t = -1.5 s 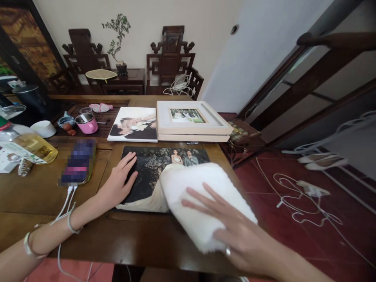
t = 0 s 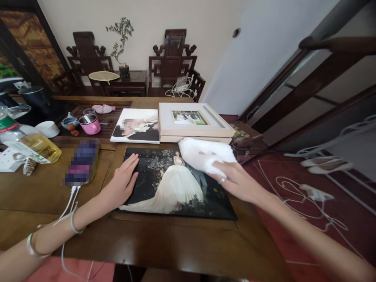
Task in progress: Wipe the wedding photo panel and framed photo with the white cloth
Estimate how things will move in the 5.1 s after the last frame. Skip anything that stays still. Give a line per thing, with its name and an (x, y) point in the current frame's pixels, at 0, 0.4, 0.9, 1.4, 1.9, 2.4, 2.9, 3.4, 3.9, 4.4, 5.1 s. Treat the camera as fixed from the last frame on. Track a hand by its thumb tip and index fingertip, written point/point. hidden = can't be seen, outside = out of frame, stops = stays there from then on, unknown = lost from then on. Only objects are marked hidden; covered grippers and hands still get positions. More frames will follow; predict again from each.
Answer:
white fluffy cloth: (207, 157) (206, 214) (192, 169) (175, 164) (183, 202) (172, 160) (176, 200) (151, 154) (207, 159) (209, 175) (198, 153)
right hand: (211, 174)/(212, 181) (216, 243)/(211, 255) (193, 190)/(180, 190) (176, 190)/(161, 188) (181, 232)/(164, 230) (168, 180)/(154, 174) (189, 228)/(170, 232) (137, 151)/(137, 155) (205, 167)/(207, 175) (210, 195)/(206, 200) (197, 167)/(193, 169)

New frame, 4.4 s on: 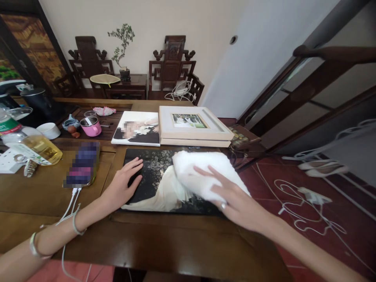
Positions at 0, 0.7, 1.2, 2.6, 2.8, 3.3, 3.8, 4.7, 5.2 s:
white fluffy cloth: (209, 177) (198, 156) (214, 227) (185, 155) (189, 176) (180, 177) (181, 200) (173, 192) (187, 169)
right hand: (211, 198)/(207, 202) (198, 170)/(193, 171) (229, 261)/(220, 268) (187, 170)/(177, 172) (191, 196)/(177, 197) (181, 199)/(166, 197) (182, 230)/(167, 230) (163, 221)/(154, 218) (181, 189)/(167, 183)

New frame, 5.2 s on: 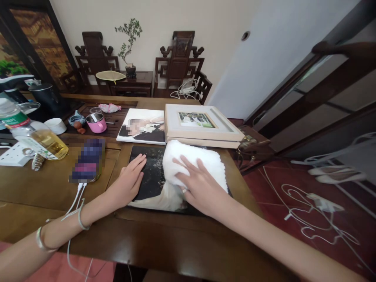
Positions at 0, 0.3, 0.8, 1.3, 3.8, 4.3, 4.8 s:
white fluffy cloth: (194, 168) (169, 186) (190, 177) (172, 159) (228, 232) (206, 158) (206, 167)
left hand: (144, 172)/(150, 160) (139, 163)/(143, 151) (147, 174)/(152, 164) (146, 174)/(154, 166) (146, 174)/(152, 163) stops
right hand: (187, 189)/(172, 182) (164, 219)/(149, 214) (184, 176)/(179, 182) (158, 154)/(164, 163) (232, 251)/(210, 244) (217, 179)/(199, 177) unknown

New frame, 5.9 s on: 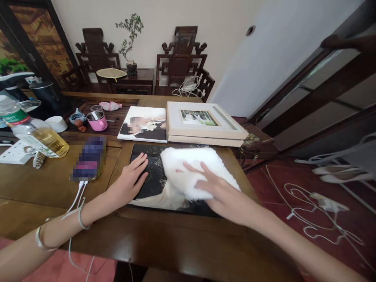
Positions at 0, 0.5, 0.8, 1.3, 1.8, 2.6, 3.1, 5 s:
white fluffy cloth: (197, 172) (199, 196) (197, 205) (191, 171) (192, 173) (194, 188) (163, 150) hidden
right hand: (216, 199)/(193, 198) (208, 223)/(187, 227) (210, 231)/(190, 239) (199, 195)/(176, 194) (207, 200)/(179, 195) (218, 224)/(185, 228) (162, 155)/(150, 151) unknown

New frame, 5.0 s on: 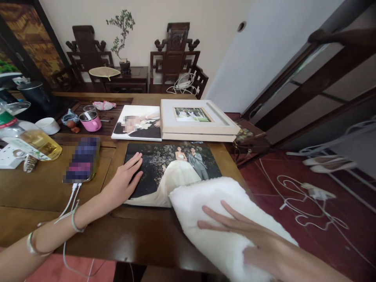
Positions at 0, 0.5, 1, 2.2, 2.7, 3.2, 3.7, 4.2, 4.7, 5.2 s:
white fluffy cloth: hidden (207, 154) (221, 219) (196, 164) (203, 209) (182, 151) (188, 222) (174, 150) (192, 213) (171, 165)

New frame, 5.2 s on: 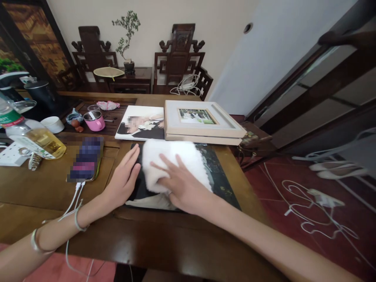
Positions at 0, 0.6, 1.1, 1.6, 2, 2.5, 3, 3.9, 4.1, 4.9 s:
white fluffy cloth: (175, 167) (191, 169) (150, 147) (192, 190) (231, 228) (215, 156) (235, 230) (224, 229) (209, 195) (199, 214)
left hand: (140, 165)/(143, 148) (146, 174)/(151, 161) (145, 174)/(153, 164) (146, 173)/(149, 158) (146, 172)/(149, 159) (146, 172)/(151, 160) stops
right hand: (177, 190)/(156, 185) (210, 193)/(188, 192) (156, 158)/(145, 161) unknown

